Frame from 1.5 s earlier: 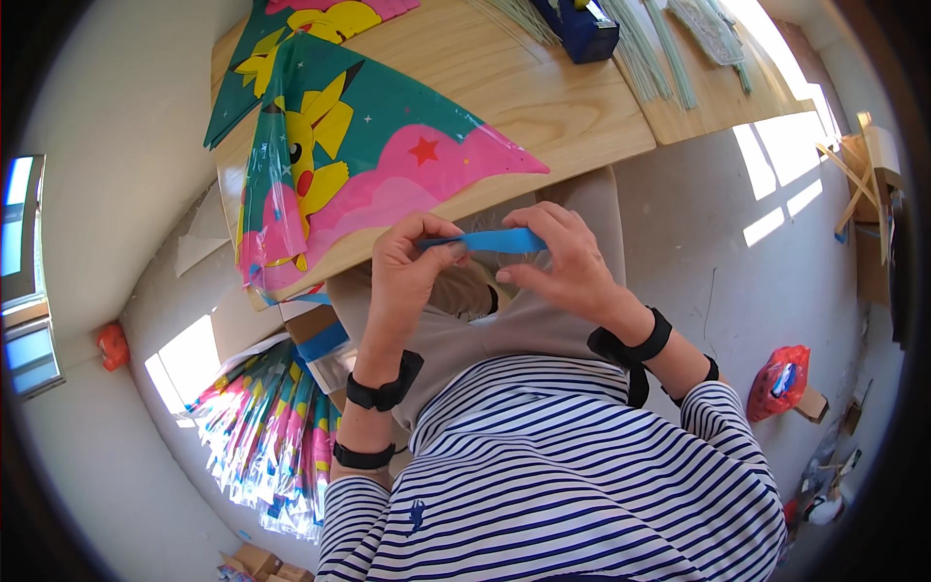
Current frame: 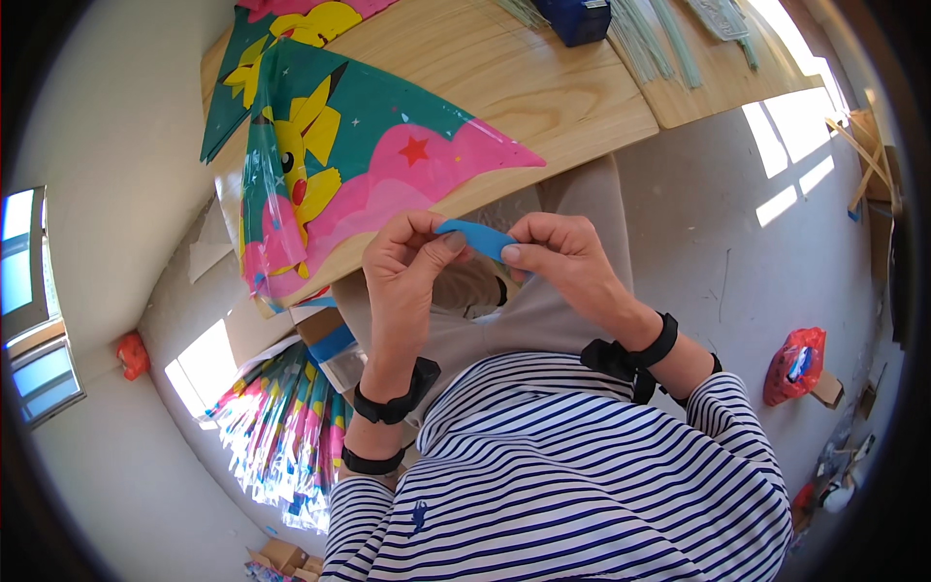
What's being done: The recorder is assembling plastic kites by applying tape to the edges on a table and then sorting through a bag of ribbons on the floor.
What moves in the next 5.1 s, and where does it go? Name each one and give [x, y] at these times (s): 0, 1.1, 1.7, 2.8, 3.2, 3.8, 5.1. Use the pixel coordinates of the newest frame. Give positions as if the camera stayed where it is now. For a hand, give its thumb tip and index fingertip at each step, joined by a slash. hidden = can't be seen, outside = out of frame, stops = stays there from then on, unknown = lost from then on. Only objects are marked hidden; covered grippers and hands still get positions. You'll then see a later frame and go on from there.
blue ribbon: [477, 237] [517, 201] [530, 204] [530, 207] [528, 207] [529, 224] [523, 207]
left hand: [451, 238]/[453, 230] [496, 238]/[498, 205] [513, 223]/[514, 187] [520, 226]/[509, 186] [516, 225]/[509, 184] [506, 227]/[506, 188] [506, 224]/[505, 188]
right hand: [510, 255]/[511, 256] [527, 221]/[530, 232] [529, 215]/[534, 225] [526, 216]/[531, 225] [524, 216]/[529, 224] [567, 142]/[576, 128] [585, 17]/[590, 25]

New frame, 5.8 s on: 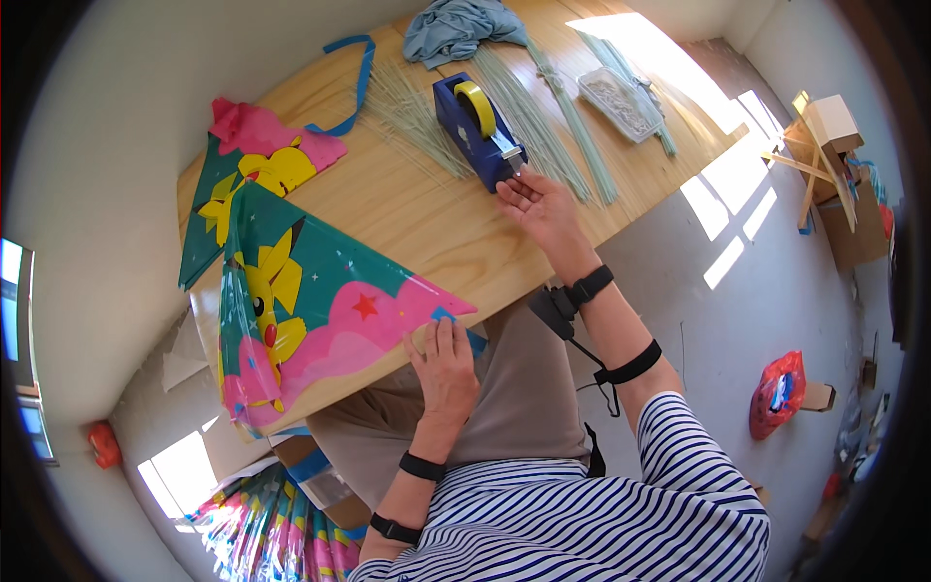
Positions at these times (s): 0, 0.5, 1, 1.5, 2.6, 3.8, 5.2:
blue ribbon: [474, 340] [473, 341] [444, 316] stops
strip of clear tape: [516, 170] [515, 166] [493, 189] [396, 271] [397, 279] [400, 280] [429, 285]
right hand: [525, 169]/[520, 172] [514, 165]/[515, 170] [497, 195]/[498, 198] [435, 290]/[439, 290] [434, 305]/[433, 304] [397, 269]/[392, 259] [439, 298]/[451, 289]

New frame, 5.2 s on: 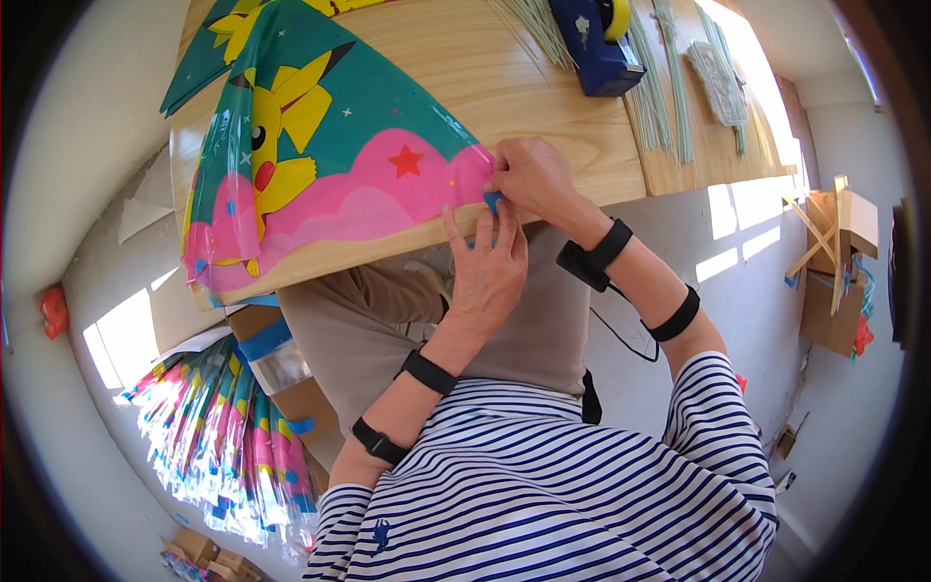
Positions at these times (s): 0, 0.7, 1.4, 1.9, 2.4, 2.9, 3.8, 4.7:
Pikachu plastic kite: [316, 148] [318, 148] [308, 145] [408, 70] [420, 61] [393, 78] stops
blue ribbon: [493, 201] [497, 196] [536, 211] [576, 183] stops
left hand: [511, 251]/[510, 214] [507, 251]/[508, 214] [393, 232]/[365, 184] [311, 223]/[285, 194] [384, 180]/[363, 134] [241, 264]/[215, 251] [302, 409]/[280, 403] [281, 412]/[266, 399]
right hand: [489, 181]/[506, 176] [497, 182]/[513, 177] [551, 121]/[552, 115] [557, 50]/[556, 46] [458, 153]/[466, 109] [470, 151]/[470, 118] [413, 213]/[419, 210] [293, 359]/[306, 353]

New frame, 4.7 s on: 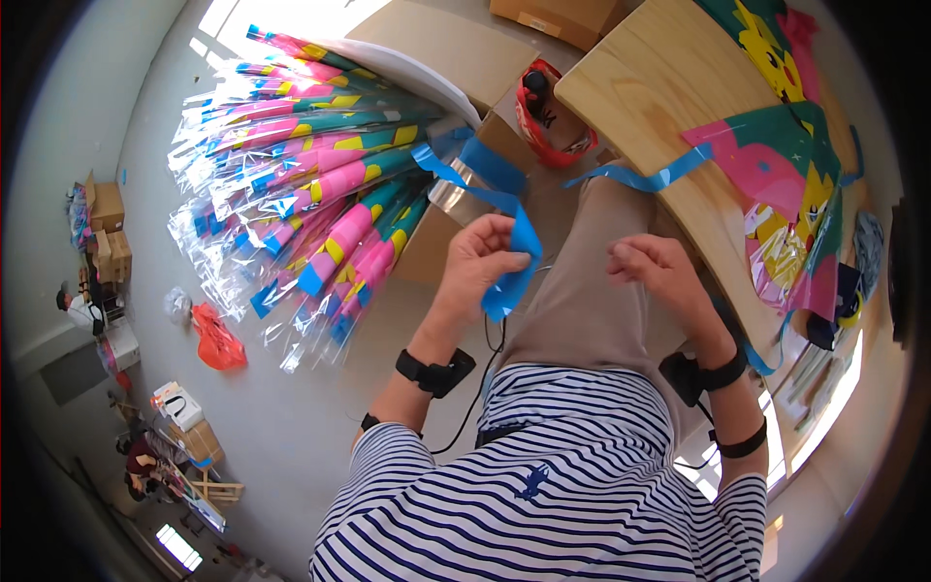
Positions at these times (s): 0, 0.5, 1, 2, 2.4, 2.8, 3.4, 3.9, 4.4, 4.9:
blue ribbon: [521, 233] [609, 245] [644, 252] [715, 286] [767, 321] [800, 332] [786, 329] [800, 339] [714, 316] [730, 326]
left hand: [514, 255]/[511, 227] [604, 322]/[606, 296] [607, 230]/[612, 209] [656, 232]/[658, 221] [763, 318]/[772, 309] [792, 347]/[802, 329] [797, 317]/[802, 304] [724, 353]/[730, 346] [666, 292]/[665, 285] [714, 309]/[713, 302]
right hand: [629, 253]/[625, 258] [615, 247]/[611, 240] [650, 312]/[662, 318] [754, 331]/[751, 352] [765, 348]/[772, 330] [788, 357]/[797, 339] [780, 338]/[775, 334] [857, 347]/[853, 337] [753, 370]/[769, 363] [735, 342]/[737, 340]

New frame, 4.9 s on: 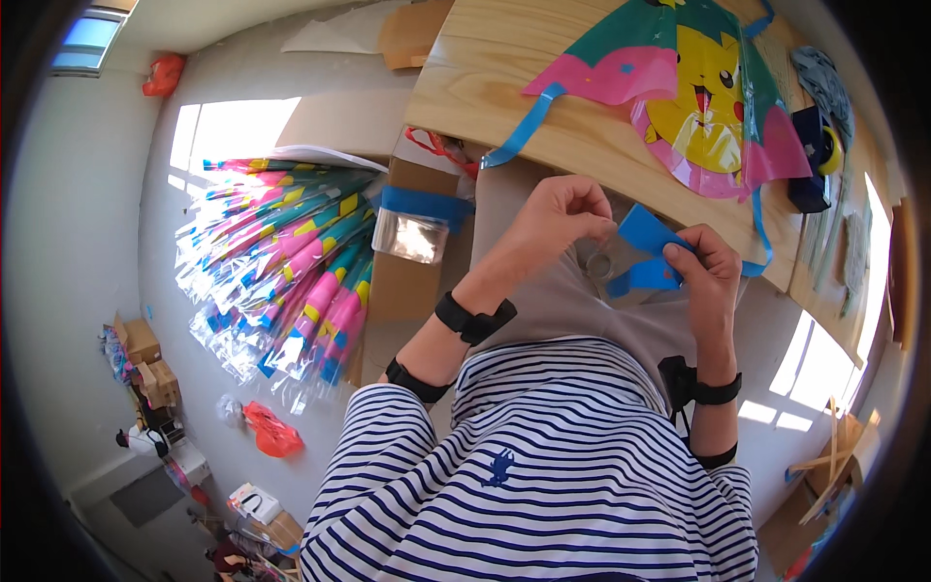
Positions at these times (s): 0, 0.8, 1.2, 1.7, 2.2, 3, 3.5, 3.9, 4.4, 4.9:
blue ribbon: [650, 237] [646, 215] [652, 240] [653, 242] [668, 236] [671, 221] [669, 228] [668, 231] [663, 234] [667, 239]
left hand: [610, 228]/[607, 222] [641, 210]/[634, 186] [648, 202]/[647, 186] [650, 217]/[652, 198] [605, 215]/[618, 204] [674, 176]/[675, 162] [663, 229]/[680, 204] [663, 232]/[679, 202] unknown
right hand: [664, 251]/[668, 248] [634, 232]/[644, 222] [655, 250]/[653, 247] [650, 254]/[649, 242] [728, 239]/[733, 229] [667, 249]/[664, 253] [655, 237]/[653, 245] [652, 242]/[650, 251] [654, 244]/[650, 252] [692, 247]/[702, 238]

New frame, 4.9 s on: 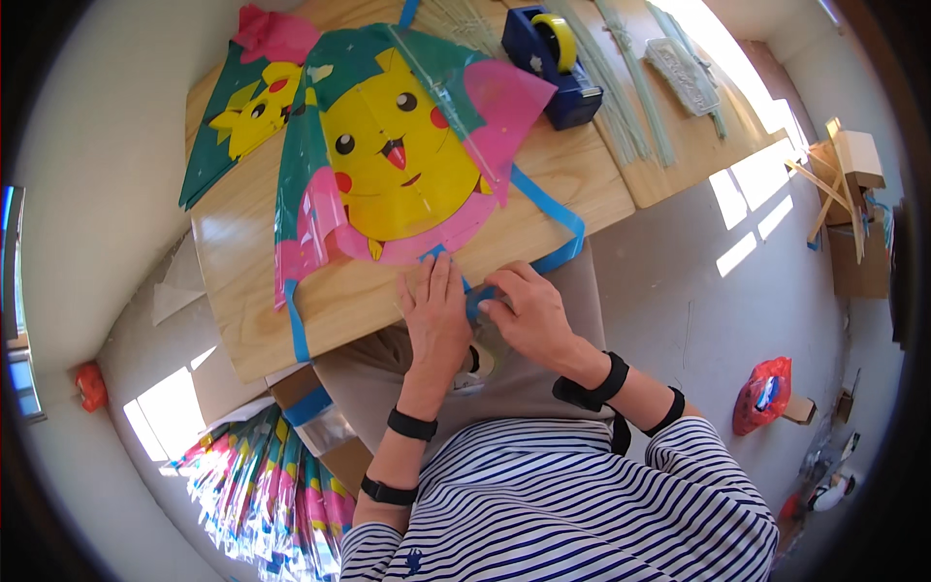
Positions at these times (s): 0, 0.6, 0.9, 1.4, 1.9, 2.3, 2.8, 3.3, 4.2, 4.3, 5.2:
blue ribbon: [473, 300] [482, 311] [484, 312] [487, 312] [487, 310] [491, 296] [442, 257] stops
strip of clear tape: hidden hidden hidden [591, 120] [582, 114] [587, 131] [415, 201] [417, 200] [418, 207] [419, 207] [416, 225]
right hand: [493, 293]/[497, 274] [580, 75]/[583, 84] [593, 88]/[593, 97] [608, 126]/[598, 124] [585, 114]/[585, 118] [581, 135]/[583, 139] [440, 221]/[444, 220] [440, 211]/[443, 212] [438, 212]/[439, 211] [439, 211]/[440, 210] [433, 234]/[430, 230]

